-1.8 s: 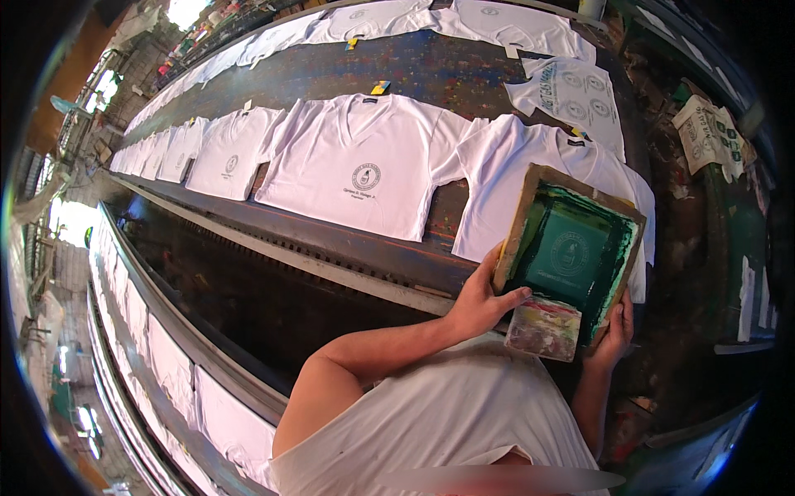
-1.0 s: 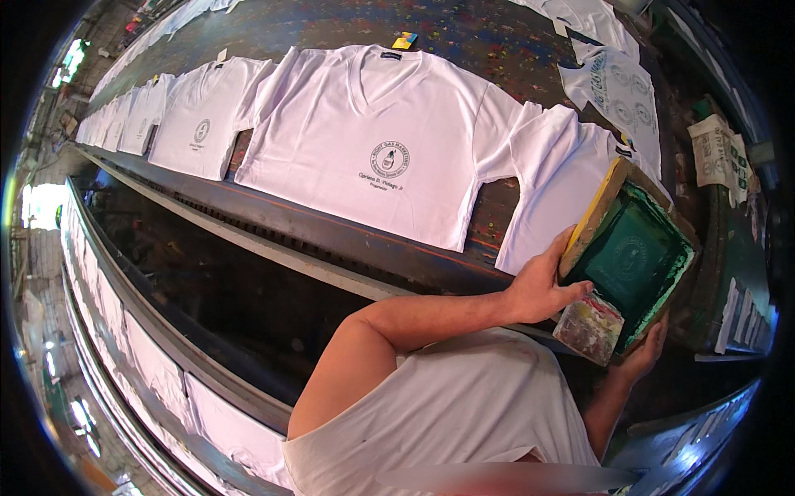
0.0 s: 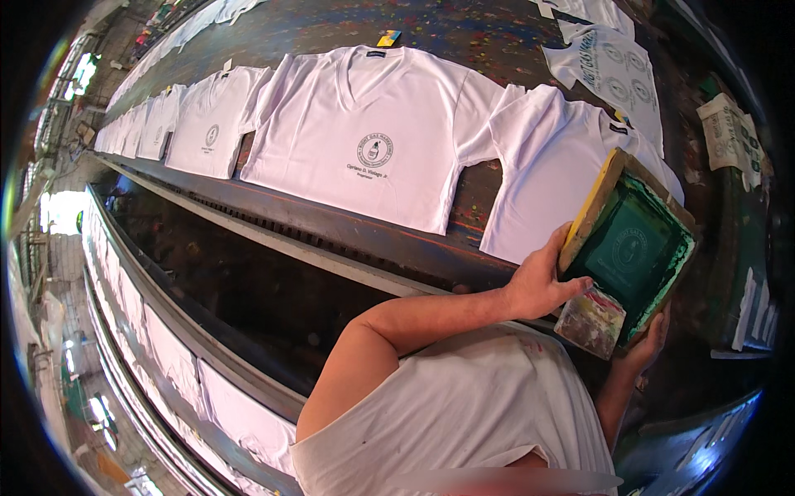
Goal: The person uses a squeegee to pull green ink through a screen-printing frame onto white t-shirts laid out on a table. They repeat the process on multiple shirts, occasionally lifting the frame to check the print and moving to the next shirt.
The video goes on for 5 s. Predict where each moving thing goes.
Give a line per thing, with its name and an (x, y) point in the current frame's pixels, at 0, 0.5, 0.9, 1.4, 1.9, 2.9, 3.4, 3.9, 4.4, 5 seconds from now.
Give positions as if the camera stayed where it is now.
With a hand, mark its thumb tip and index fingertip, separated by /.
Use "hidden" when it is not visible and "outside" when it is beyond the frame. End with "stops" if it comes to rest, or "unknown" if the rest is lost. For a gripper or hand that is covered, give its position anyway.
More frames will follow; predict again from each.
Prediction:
wooden screen-printing frame with green ink: (627, 248) (663, 278) (653, 311) (585, 228) (575, 214) (572, 208) (572, 210) (571, 211) (571, 206) (569, 202)
paint-stained squeegee: (590, 321) (627, 331) (616, 348) (569, 283) (563, 266) (565, 256) (580, 238) (585, 186) (567, 245) (568, 239)
left hand: (585, 284)/(576, 224) (630, 293)/(632, 247) (625, 303)/(642, 275) (541, 240)/(546, 210) (532, 227)/(538, 214) (529, 219)/(532, 207) (522, 221)/(535, 203) (520, 217)/(532, 202) (518, 219)/(532, 201) (520, 209)/(529, 194)
right hand: (664, 314)/(662, 292) (675, 329)/(674, 310) (654, 361)/(657, 348) (614, 273)/(621, 257) (605, 258)/(613, 242) (569, 285)/(574, 262) (595, 244)/(588, 231) (601, 199)/(591, 183) (582, 257)/(572, 239) (576, 252)/(569, 235)

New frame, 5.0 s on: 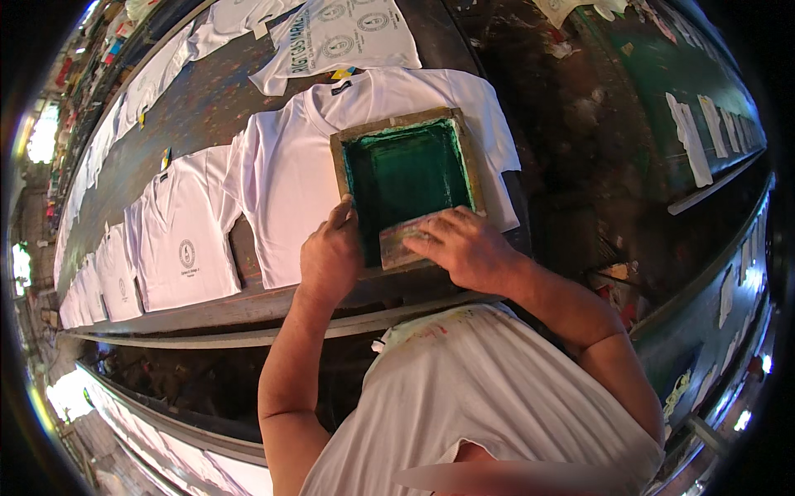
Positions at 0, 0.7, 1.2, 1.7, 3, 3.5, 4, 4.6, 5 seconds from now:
wooden screen-printing frame with green ink: (407, 188) (408, 189) (407, 184) (405, 182) (549, 149) (494, 126) (489, 84) outside outside
paint-stained squeegee: (414, 242) (397, 163) (412, 251) (419, 259) (578, 231) (538, 191) (531, 140) (541, 44) (557, 26)
left hand: (347, 236)/(352, 212) (343, 233)/(349, 208) (355, 230)/(351, 202) (351, 238)/(360, 217) (556, 216)/(523, 195) (515, 181)/(458, 180) (514, 142)/(482, 129) (537, 19)/(503, 25) (556, 7)/(528, 7)
right hand: (434, 250)/(411, 237) (428, 160)/(401, 154) (434, 267)/(412, 250) (482, 200)/(480, 176) (614, 160)/(600, 143) (576, 81)/(557, 75) (567, 40)/(558, 32) (641, 36)/(645, 31) (646, 28)/(650, 24)

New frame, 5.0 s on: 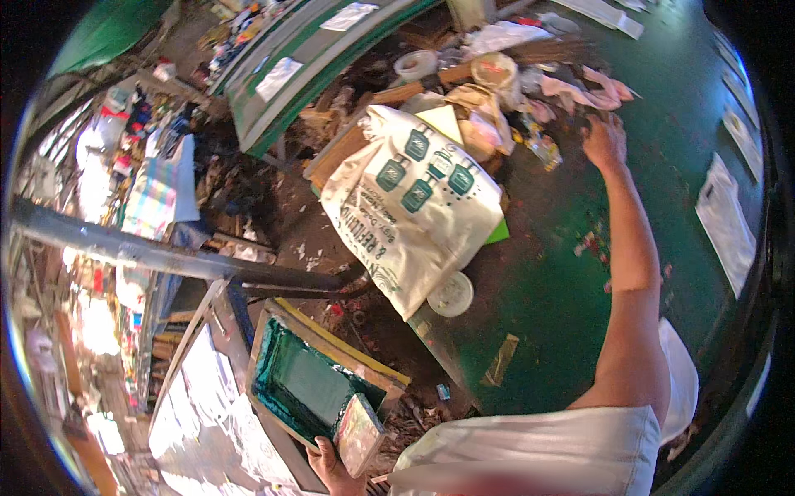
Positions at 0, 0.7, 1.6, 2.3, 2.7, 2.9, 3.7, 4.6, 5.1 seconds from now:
wooden screen-printing frame with green ink: (320, 382) (323, 385) (313, 444) outside outside outside outside outside outside
paint-stained squeegee: (358, 435) (363, 436) (364, 477) outside outside outside outside outside outside
pink rag: (588, 93) (590, 107) (548, 201) (347, 467) hidden hidden hidden hidden hidden
left hand: (335, 442)/(323, 434) (329, 444)/(321, 434) (327, 488)/(325, 476) outside outside outside outside outside outside
right hand: (586, 130)/(590, 112) (614, 121)/(615, 102) (537, 244)/(533, 222) (350, 463)/(346, 466) unknown

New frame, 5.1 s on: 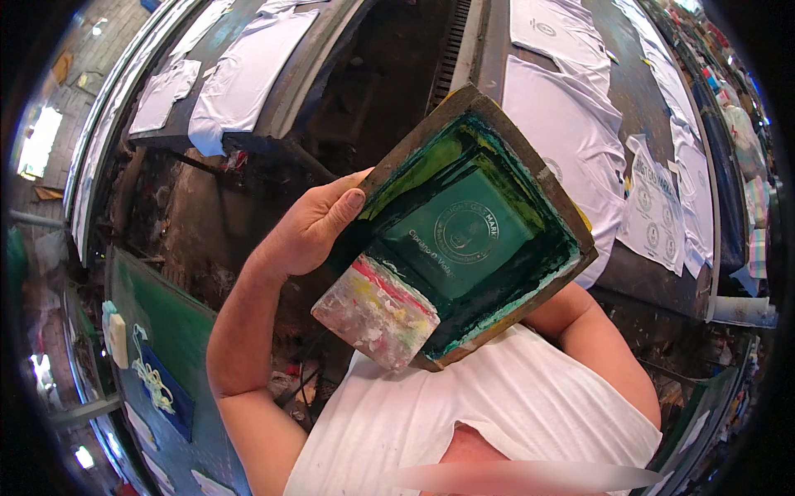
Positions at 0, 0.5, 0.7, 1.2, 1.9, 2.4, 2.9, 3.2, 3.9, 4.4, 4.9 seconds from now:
wooden screen-printing frame with green ink: (460, 229) (364, 187) (322, 184) (276, 178) (252, 138) (263, 138) (280, 162) (279, 154) (290, 155) (284, 161) (265, 128)
paint-stained squeegee: (375, 314) (289, 279) (265, 276) (233, 270) (218, 228) (225, 227) (237, 236) (232, 231) (234, 226) (228, 231) (213, 211)
left hand: (364, 194)/(387, 173) (270, 169)/(301, 150) (238, 176)/(268, 157) (204, 183)/(231, 163) (182, 160)/(204, 147) (190, 159)/(211, 145) (204, 154)/(225, 152) (200, 145)/(221, 141) (212, 129)/(232, 130) (208, 132)/(228, 132) (193, 136)/(218, 124)

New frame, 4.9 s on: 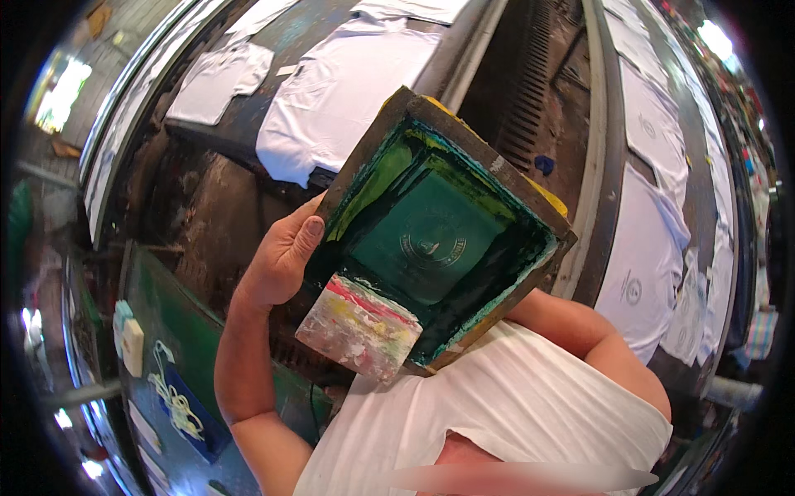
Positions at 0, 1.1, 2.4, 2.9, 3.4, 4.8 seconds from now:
wooden screen-printing frame with green ink: (431, 233) (337, 287) (374, 158) (366, 143) (338, 180) (322, 191)
paint-stained squeegee: (359, 329) (390, 359) (438, 197) (427, 181) (396, 205) (376, 213)
pink rag: hidden (409, 127) (203, 69) (203, 69) hidden hidden
left hand: (322, 217)/(345, 190) (298, 342)/(297, 330) (363, 213)/(330, 208) (360, 204)/(320, 196) (337, 232)/(322, 226) (326, 241)/(319, 239)
right hand: (490, 212)/(443, 209) (393, 140)/(380, 147) (448, 117)/(435, 104) (437, 107)/(423, 96) (406, 133)/(393, 124) (381, 146)/(365, 135)

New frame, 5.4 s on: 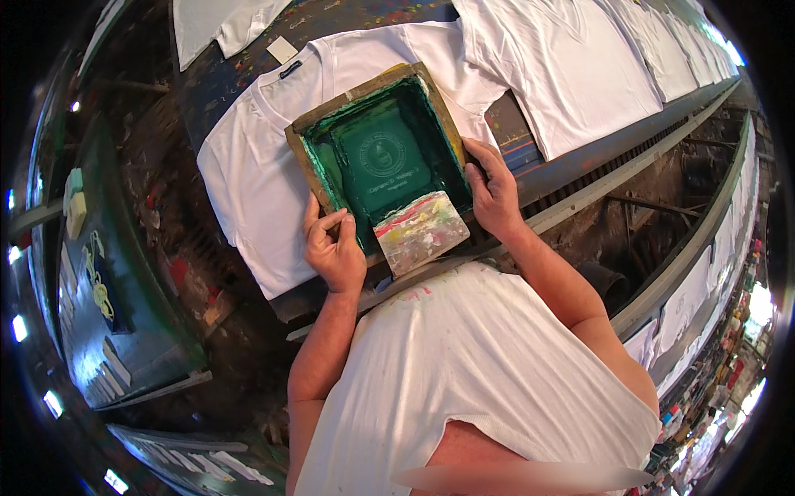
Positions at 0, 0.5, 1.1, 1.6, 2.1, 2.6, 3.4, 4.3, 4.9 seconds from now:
paint-stained squeegee: (421, 233) (414, 232) (410, 222) (409, 219) (365, 126) (407, 223) (410, 226) (409, 227) (416, 226)
left hand: (347, 216)/(344, 213) (333, 201)/(303, 166) (321, 192)/(319, 114) (322, 192)/(321, 115) (320, 189)/(321, 117) (319, 188)/(320, 114) (313, 190)/(312, 118) (320, 193)/(300, 144) (336, 208)/(333, 188)
right hand: (469, 166)/(465, 142) (456, 244)/(433, 221) (440, 233)/(419, 216) (446, 219)/(417, 208) (405, 124)/(372, 116) (445, 227)/(412, 217) (442, 227)/(415, 220) (442, 232)/(406, 221) (471, 175)/(470, 135)

